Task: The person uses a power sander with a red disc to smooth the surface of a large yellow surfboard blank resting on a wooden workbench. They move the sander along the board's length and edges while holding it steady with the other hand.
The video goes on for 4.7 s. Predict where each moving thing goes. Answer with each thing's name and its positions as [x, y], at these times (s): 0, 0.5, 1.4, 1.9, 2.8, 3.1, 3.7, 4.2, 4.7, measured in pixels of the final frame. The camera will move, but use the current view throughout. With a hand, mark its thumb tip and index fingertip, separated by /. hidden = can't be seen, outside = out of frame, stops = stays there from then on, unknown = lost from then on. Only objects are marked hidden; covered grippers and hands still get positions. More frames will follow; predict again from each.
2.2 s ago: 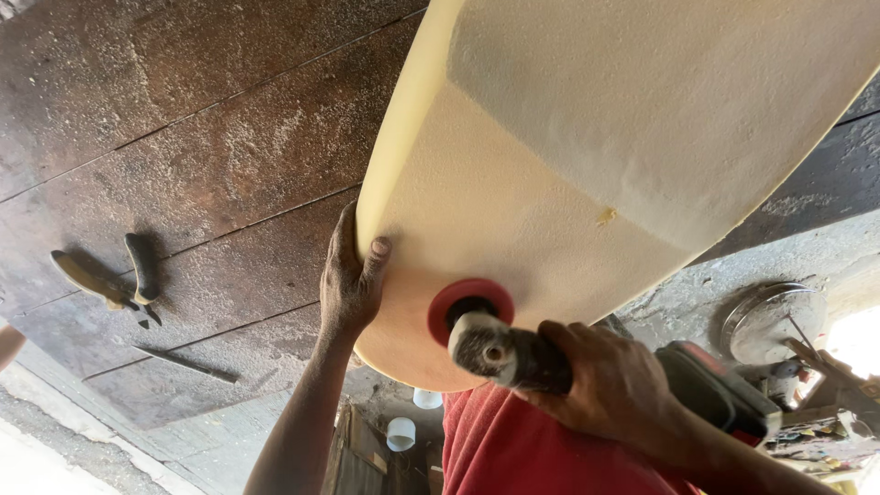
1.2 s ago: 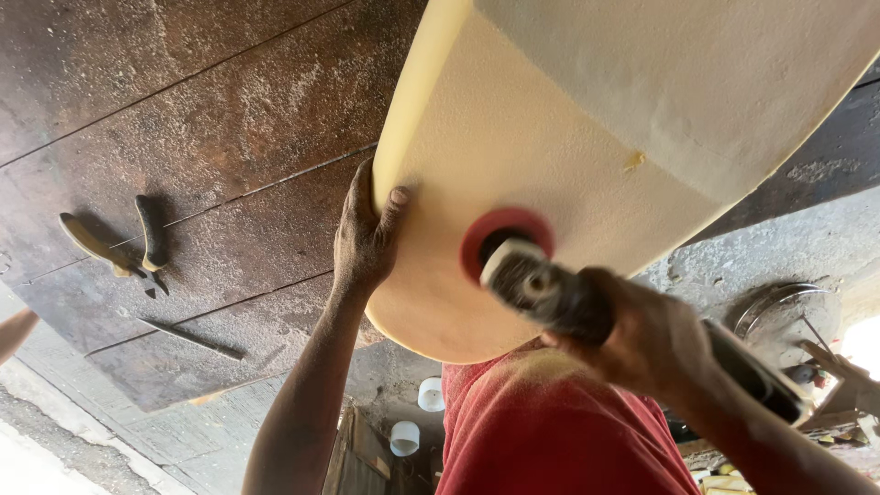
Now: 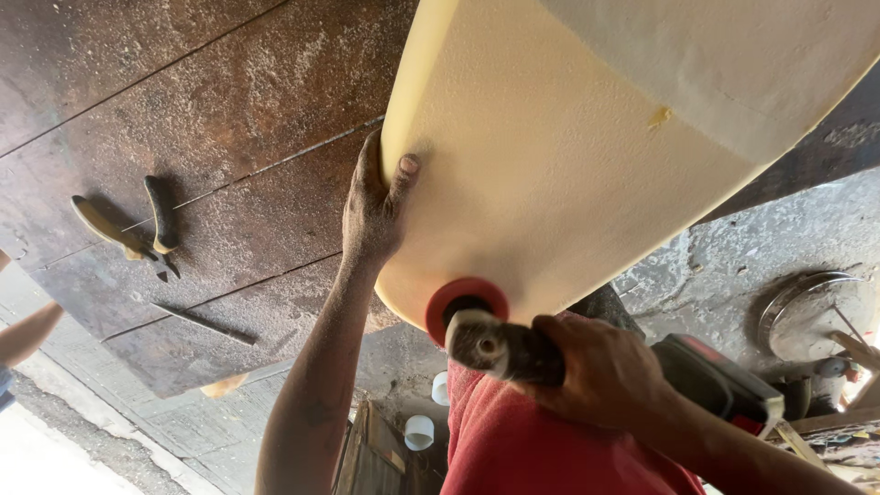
cordless sander with red disc: [545, 357] [622, 306] [544, 364] [629, 317] [580, 337] [634, 296] [660, 283] [674, 280] [559, 354]
large yellow foam blank: [612, 83] [603, 94] [583, 113] [587, 97] [597, 86] [604, 83] [600, 83] [597, 81] [592, 87]
left hand: [413, 157]/[386, 129] [414, 151]/[387, 123] [395, 151]/[368, 116] [381, 160]/[356, 127] [372, 173]/[348, 141] [375, 173]/[352, 143] [372, 185]/[348, 155] [370, 180]/[345, 150] [366, 173]/[344, 140]
right hand: [516, 379]/[535, 339] [588, 338]/[610, 287] [515, 385]/[535, 331] [589, 344]/[615, 293] [556, 356]/[569, 311] [601, 325]/[620, 286] [624, 315]/[642, 265] [629, 311]/[647, 256] [535, 369]/[542, 322]

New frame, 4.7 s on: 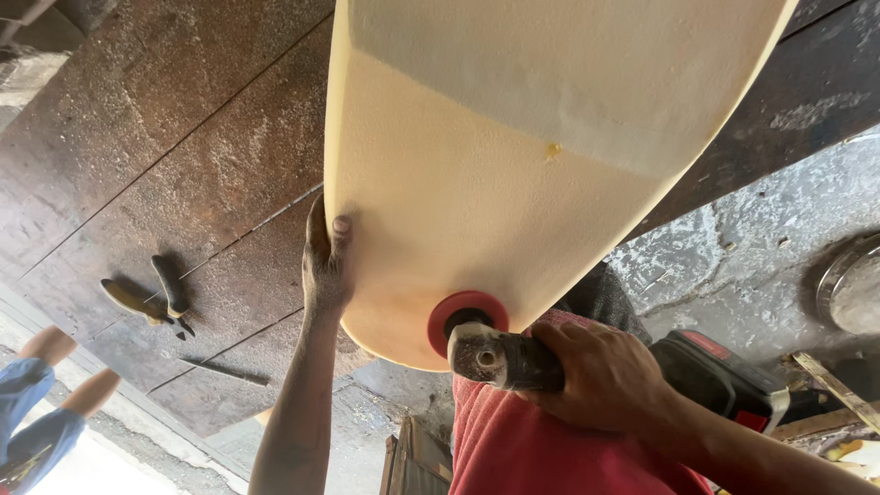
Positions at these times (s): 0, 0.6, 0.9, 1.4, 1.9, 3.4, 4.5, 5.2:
cordless sander with red disc: [542, 368] [661, 283] [592, 340] [531, 392] [610, 334] [512, 410] [692, 286] [521, 402]
large yellow foam blank: [543, 103] [532, 103] [526, 104] [509, 118] [512, 114] [486, 122] [496, 116] [514, 124]
left hand: [338, 222]/[325, 190] [335, 215]/[323, 183] [335, 214]/[324, 182] [327, 213]/[315, 176] [327, 209]/[315, 171] [315, 210]/[299, 173] [313, 219]/[303, 187] [326, 215]/[311, 177]
right hand: [519, 386]/[525, 337] [612, 309]/[636, 259] [566, 367]/[576, 325] [503, 424]/[525, 363] [574, 360]/[597, 315] [498, 437]/[509, 369] [644, 317]/[676, 269] [511, 431]/[516, 362]

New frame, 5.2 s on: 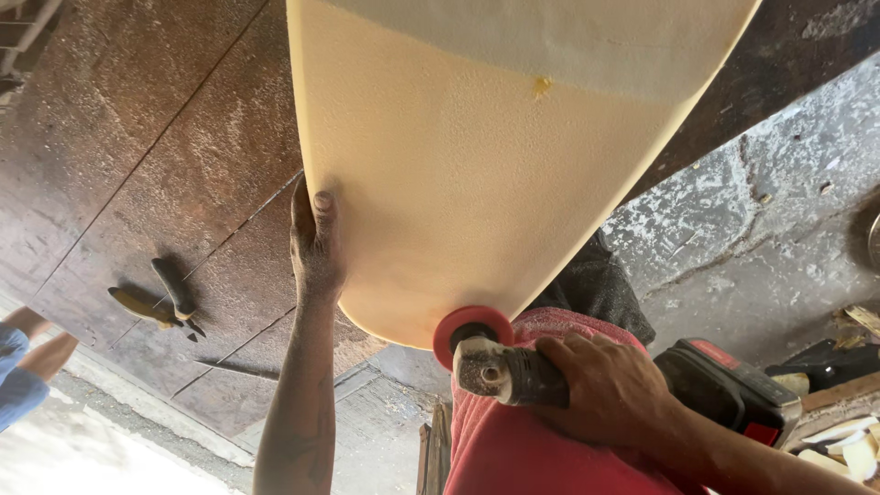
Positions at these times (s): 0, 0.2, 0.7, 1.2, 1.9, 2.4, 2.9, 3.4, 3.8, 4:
cordless sander with red disc: [545, 378] [577, 358] [694, 249] [568, 350] [630, 306] [714, 225] [552, 362] [680, 251] [627, 281] [556, 344]
large yellow foam blank: [509, 83] [507, 81] [507, 71] [518, 72] [522, 67] [526, 64] [531, 68] [532, 61] [541, 52] [542, 59]
left hand: [319, 201]/[306, 166] [320, 200]/[305, 167] [318, 203]/[305, 173] [323, 200]/[313, 165] [329, 197]/[317, 165] [326, 201]/[316, 174] [336, 198]/[324, 166] stops
right hand: [536, 409]/[536, 337] [563, 391]/[570, 342] [647, 288]/[667, 232] [546, 376]/[553, 328] [603, 338]/[615, 284] [651, 271]/[675, 204] [531, 385]/[537, 331] [636, 292]/[655, 231] [597, 318]/[607, 269] [533, 366]/[540, 318]

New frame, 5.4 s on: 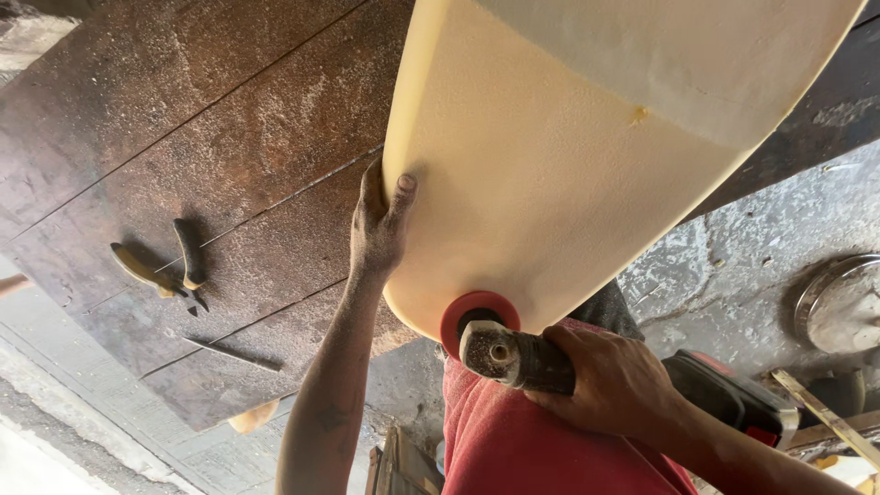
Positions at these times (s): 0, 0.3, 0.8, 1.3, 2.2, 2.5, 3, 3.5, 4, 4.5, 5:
cordless sander with red disc: [553, 367] [590, 342] [710, 238] [572, 349] [584, 330] [565, 344] [729, 211] [546, 355] [608, 293] [649, 243] [552, 340]
large yellow foam blank: [605, 83] [610, 85] [614, 75] [611, 73] [624, 64] [624, 73] [626, 72] [633, 81] [636, 79] [643, 79] [645, 82]
left hand: [407, 177]/[383, 158] [405, 181]/[378, 156] [398, 193]/[373, 171] [406, 190]/[381, 164] [409, 193]/[397, 175] [415, 196]/[408, 189] [414, 204]/[407, 193] [392, 187]/[407, 189] [397, 188]/[417, 200] [398, 194]/[418, 208] [406, 191]/[427, 199]
right hand: [528, 389]/[543, 345] [561, 365]/[578, 318] [659, 274]/[690, 225] [550, 375]/[562, 325] [561, 355]/[574, 317] [540, 371]/[556, 324] [666, 248]/[697, 195] [525, 381]/[539, 329] [577, 325]/[597, 283] [611, 276]/[625, 230] [529, 366]/[544, 312]

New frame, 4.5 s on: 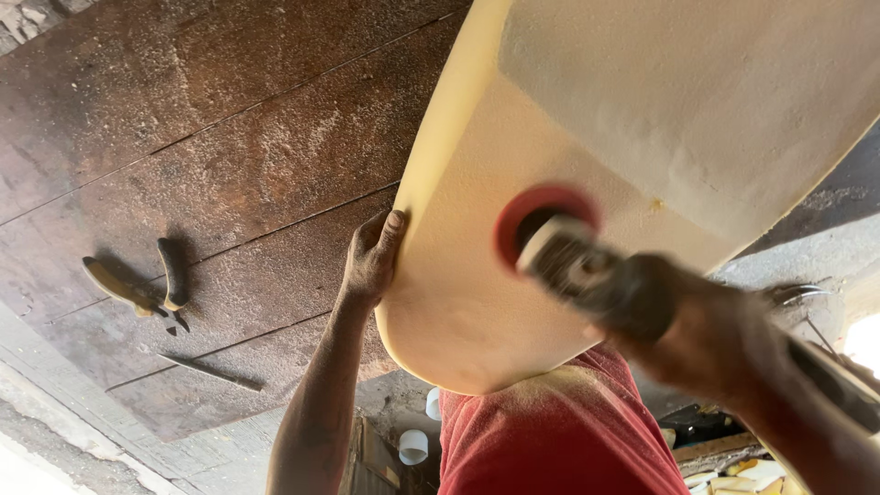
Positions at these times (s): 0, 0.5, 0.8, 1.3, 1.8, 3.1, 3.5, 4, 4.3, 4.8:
cordless sander with red disc: [638, 298] [537, 380] [622, 311] [713, 369] [718, 422] [564, 415] [583, 412] [661, 382] [575, 417] [651, 384]
large yellow foam blank: [646, 131] [649, 134] [650, 133] [613, 157] [553, 146] [487, 115] [485, 110] [472, 100] stops
left hand: [394, 215]/[410, 223] [403, 213]/[420, 216] [403, 213]/[420, 214] [463, 177]/[431, 100] [386, 169]/[307, 111] [495, 135]/[474, 79] [493, 148]/[470, 97] [486, 152]/[465, 103] stops
right hand: [599, 326]/[616, 281] [514, 404]/[531, 351] [577, 342]/[600, 295] [660, 385]/[687, 343] [662, 421]/[692, 401] [535, 433]/[557, 386] [553, 430]/[577, 388] [624, 402]/[651, 371] [548, 431]/[561, 382] [614, 400]/[641, 367]

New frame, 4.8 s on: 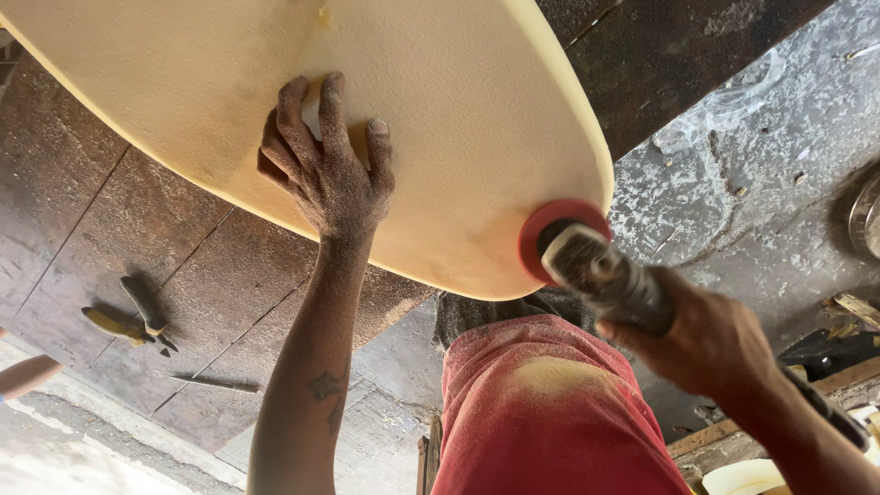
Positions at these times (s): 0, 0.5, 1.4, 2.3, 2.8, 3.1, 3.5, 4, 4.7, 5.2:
cordless sander with red disc: [645, 302] [539, 360] [535, 358] [536, 358] [679, 272] [551, 351] [547, 348] [596, 301] [552, 312] [558, 294]
large yellow foam blank: [337, 76] [336, 80] [338, 81] [344, 83] [343, 79] [346, 77] [346, 76] [304, 31] outside outside
left hand: [379, 118]/[333, 78] [378, 120]/[334, 79] [379, 122]/[338, 82] [390, 125]/[346, 86] [390, 131]/[347, 90] [394, 124]/[351, 76] [393, 126]/[349, 78] [396, 125]/[353, 59] [405, 118]/[369, 55] [398, 112]/[362, 51]
right hand: [602, 330]/[634, 288] [514, 385]/[525, 328] [507, 383]/[522, 325] [506, 381]/[522, 325] [629, 306]/[671, 271] [522, 374]/[540, 322] [518, 371]/[536, 322] [555, 326]/[582, 281] [522, 342]/[543, 286] [533, 321]/[556, 282]

